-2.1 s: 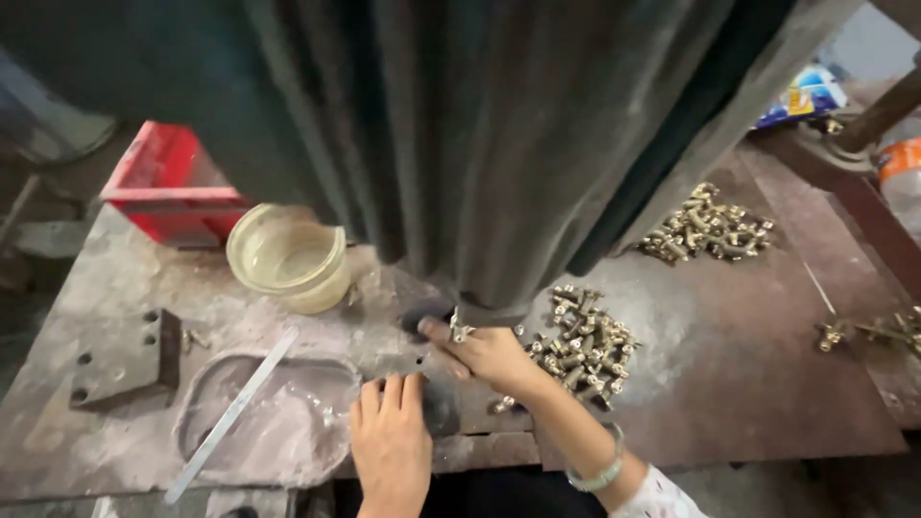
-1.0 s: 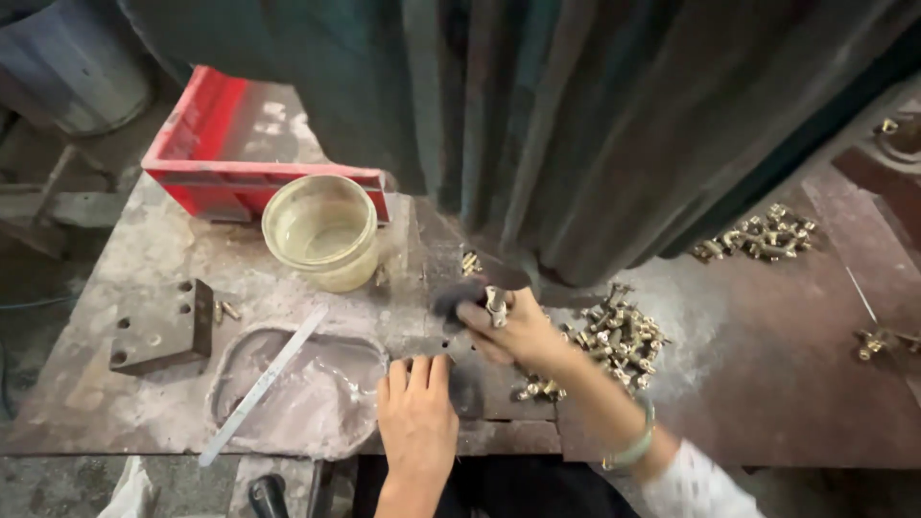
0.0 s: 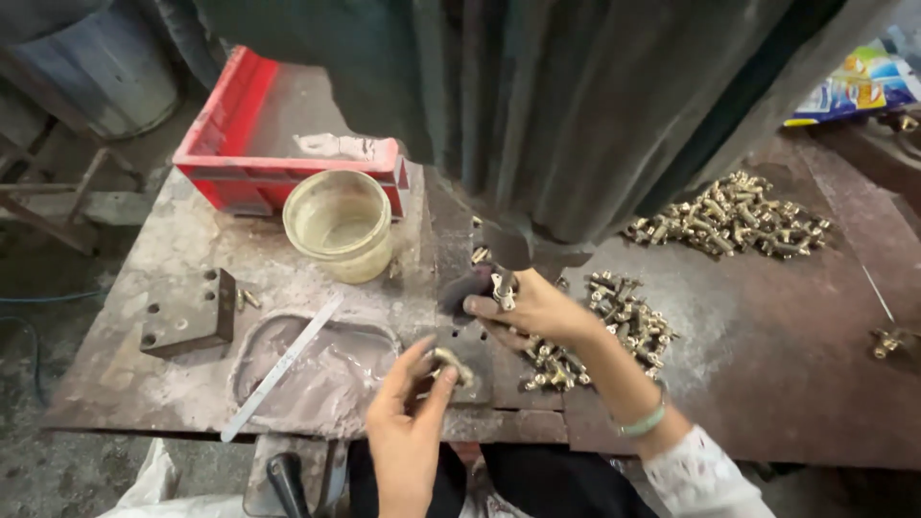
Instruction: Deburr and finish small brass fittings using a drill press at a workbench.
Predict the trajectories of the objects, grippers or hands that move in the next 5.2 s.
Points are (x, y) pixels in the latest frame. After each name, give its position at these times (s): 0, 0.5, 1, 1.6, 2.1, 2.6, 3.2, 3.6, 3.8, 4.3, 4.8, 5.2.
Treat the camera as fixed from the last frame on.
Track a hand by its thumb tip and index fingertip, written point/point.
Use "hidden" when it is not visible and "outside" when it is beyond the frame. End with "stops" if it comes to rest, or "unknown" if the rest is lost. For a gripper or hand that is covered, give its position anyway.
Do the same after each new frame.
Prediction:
brass valve fitting: (504, 289) (507, 288) (502, 287) (502, 289) (505, 316) (507, 334) (509, 357) (511, 373) (483, 359) (459, 364) (448, 369) (448, 369)
brass T-shaped fitting: (452, 364) (456, 313) (427, 393) (441, 397) (438, 370) (436, 343) stops
small brass plug pin: hidden hidden hidden hidden hidden hidden hidden (474, 397) (477, 409) (477, 420) (483, 414) (485, 422)
left hand: (455, 376)/(435, 340) (454, 338)/(430, 308) (424, 410)/(400, 380) (440, 413)/(414, 379) (466, 345)/(472, 314) (479, 375)/(473, 365) (464, 386)/(459, 367) (461, 421)/(449, 399) (459, 438)/(447, 413) (458, 454)/(441, 424) (445, 438)/(446, 417) (460, 448)/(456, 413)
right hand: (466, 302)/(482, 311) (473, 283)/(470, 295) (470, 275)/(467, 283) (472, 272)/(470, 287) (476, 315)/(472, 303) (499, 383)/(496, 347) (502, 377)/(497, 357) (539, 365)/(535, 348) (512, 363)/(509, 348) (479, 374)/(481, 350) (521, 404)/(507, 359) (516, 407)/(520, 361)

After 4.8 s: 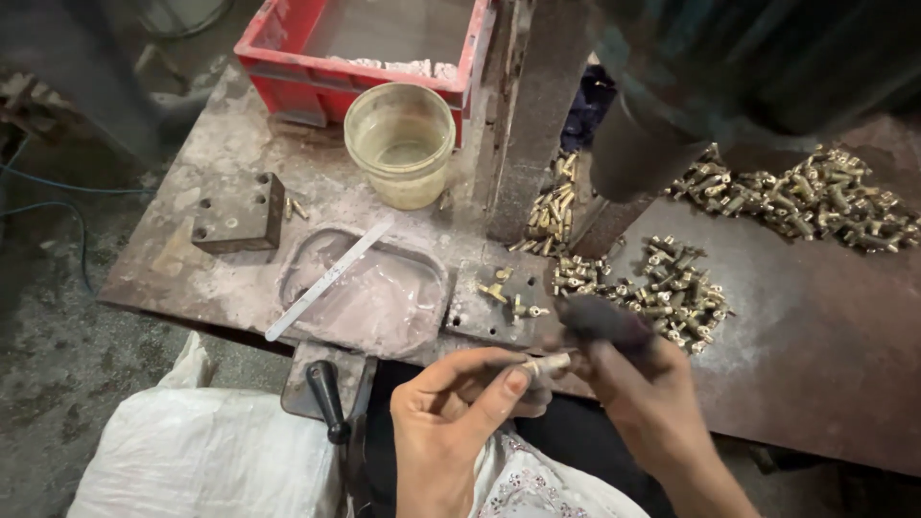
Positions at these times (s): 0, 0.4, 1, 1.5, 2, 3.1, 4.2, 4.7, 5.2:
brass valve fitting: (524, 309) (524, 309) (524, 309) (524, 309) (548, 313) (490, 306) (592, 234) (592, 242) (596, 236)
brass T-shaped fitting: (495, 286) (495, 286) (495, 286) (495, 286) (495, 286) (495, 286) hidden (510, 300) (501, 334)
small brass plug pin: (548, 364) (557, 370) (558, 375) (488, 361) (483, 348) hidden hidden hidden hidden
left hand: (515, 379)/(516, 359) (532, 391)/(529, 356) (541, 400)/(535, 363) (477, 382)/(472, 358) (458, 358)/(455, 337) (466, 312)/(465, 292) (520, 304)/(511, 269) (506, 318)/(509, 293) (499, 342)/(488, 313)
right hand: (584, 362)/(573, 315) (589, 362)/(599, 317) (591, 365)/(599, 333) (559, 331)/(569, 306) (553, 336)/(546, 312) (494, 337)/(494, 326) (579, 268)/(565, 267) (575, 270)/(560, 270) (575, 266)/(559, 261)

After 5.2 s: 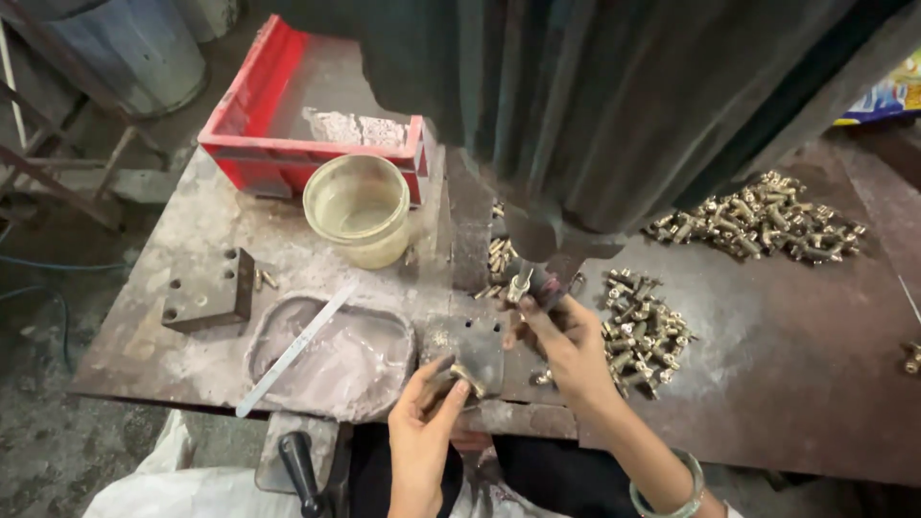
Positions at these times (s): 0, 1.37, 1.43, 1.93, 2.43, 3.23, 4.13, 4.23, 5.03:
brass valve fitting: (518, 286) (497, 446) (474, 449) hidden hidden hidden hidden hidden hidden
brass T-shaped fitting: (466, 378) (456, 342) (456, 342) (456, 342) (456, 342) (458, 333) (451, 344) stops
left hand: (464, 388)/(453, 358) (493, 429)/(490, 411) (471, 437)/(470, 419) (507, 309)/(509, 307) (442, 344)/(436, 324) (467, 362)/(450, 333) (472, 378)/(468, 330) (511, 389)/(512, 358) (552, 399)/(554, 372)
right hand: (526, 305)/(512, 301) (521, 456)/(515, 426) (527, 475)/(516, 420) (544, 466)/(537, 427) (604, 455)/(603, 433) (617, 390)/(607, 358) (618, 334)/(657, 331) (628, 329)/(660, 323) (615, 322)/(648, 313)

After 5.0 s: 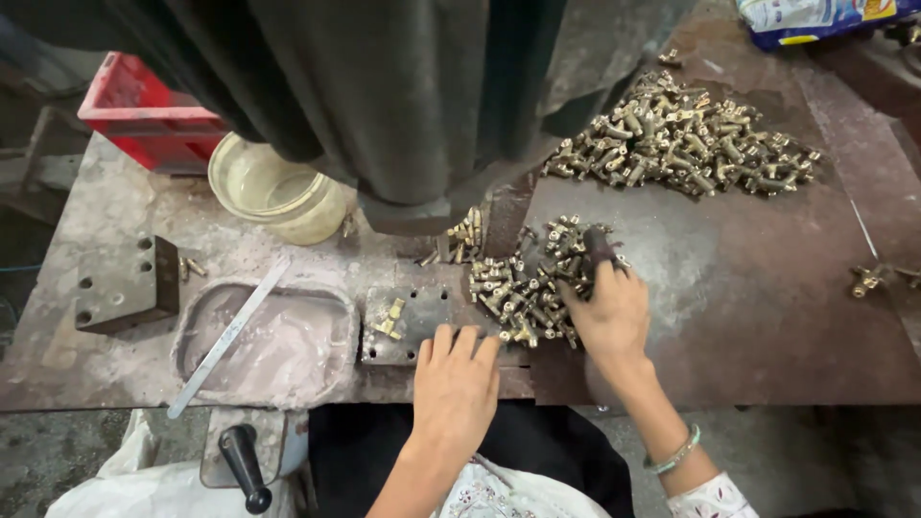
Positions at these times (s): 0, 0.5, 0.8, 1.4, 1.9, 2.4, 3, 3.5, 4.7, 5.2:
brass valve fitting: hidden hidden (502, 348) (523, 382) (538, 406) (459, 383) (355, 355) (439, 276) (443, 261) (445, 257)
left hand: (493, 368)/(494, 340) (483, 379)/(484, 354) (478, 387)/(486, 369) (460, 376)/(467, 332) (480, 341)/(479, 331) (316, 348)/(316, 339) (322, 356)/(326, 340) (415, 311)/(404, 272) (391, 359)/(385, 304) (392, 356)/(386, 302)
right hand: (563, 281)/(594, 270) (576, 269)/(602, 228) (501, 384)/(501, 323) (499, 402)/(490, 368) (525, 416)/(512, 408) (467, 397)/(454, 395) (378, 369)/(384, 362) (447, 298)/(436, 278) (450, 276)/(441, 283) (447, 282)/(435, 283)

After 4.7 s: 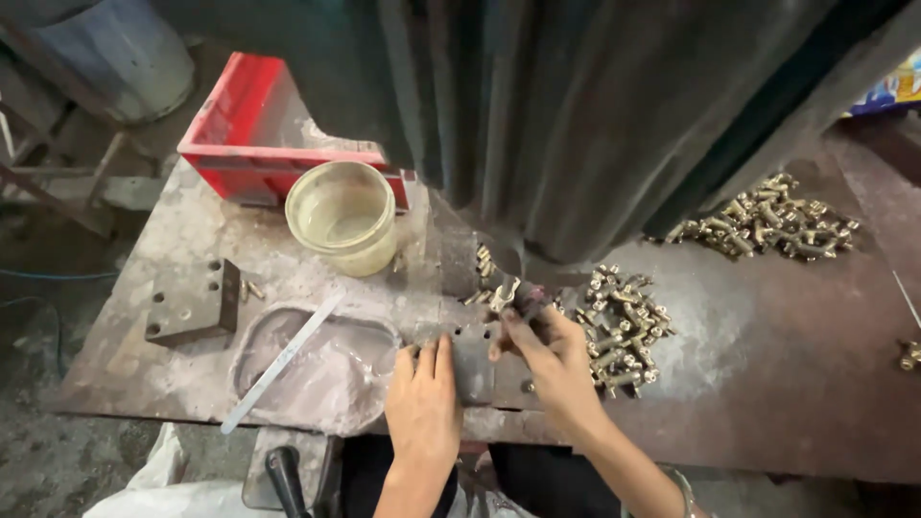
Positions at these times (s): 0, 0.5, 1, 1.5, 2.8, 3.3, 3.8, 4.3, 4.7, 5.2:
brass T-shaped fitting: hidden hidden hidden (447, 355) (464, 313) (449, 339) (440, 352) stops
brass valve fitting: (504, 296) (504, 293) (502, 297) (502, 293) hidden (502, 339) (512, 359) (524, 384) (531, 394) (529, 396)
left hand: (441, 389)/(440, 334) (443, 386)/(442, 332) (443, 380)/(443, 337) (448, 370)/(444, 343) (457, 337)/(419, 298) (451, 356)/(441, 314) (463, 397)/(459, 372) (464, 438)/(448, 413) (459, 441)/(443, 415) (456, 443)/(443, 417)
right hand: (511, 312)/(500, 318) (505, 317)/(493, 317) (510, 322)/(501, 317) (510, 318)/(497, 318) (517, 319)/(508, 304) (519, 355)/(520, 349) (513, 399)/(505, 381) (541, 391)/(535, 372) (537, 402)/(526, 374) (532, 405)/(524, 383)

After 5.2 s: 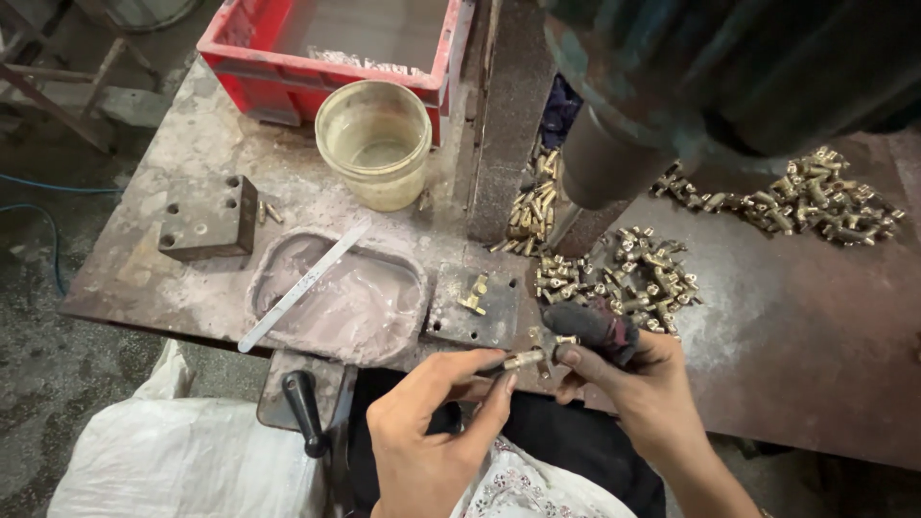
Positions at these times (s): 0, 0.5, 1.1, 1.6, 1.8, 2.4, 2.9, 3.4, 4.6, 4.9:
brass valve fitting: (566, 345) (531, 358) (541, 344) (465, 332) (480, 341) (526, 365) (509, 366) (533, 324) (554, 236) (554, 235)
small brass plug pin: (524, 358) (502, 359) hidden hidden hidden hidden hidden hidden hidden hidden
left hand: (504, 379)/(493, 351) (500, 380)/(487, 356) (400, 308)/(400, 297) (443, 341)/(443, 316) (471, 352)/(475, 332) (524, 379)/(512, 345) (507, 381)/(497, 346) (548, 343)/(537, 312) (499, 327)/(478, 273) (504, 318)/(486, 272)
right hand: (569, 354)/(561, 333) (546, 363)/(540, 348) (544, 347)/(543, 331) (489, 335)/(484, 328) (501, 336)/(493, 331) (553, 401)/(548, 376) (675, 366)/(695, 315) (527, 329)/(511, 313) (521, 208)/(513, 222) (527, 209)/(538, 247)

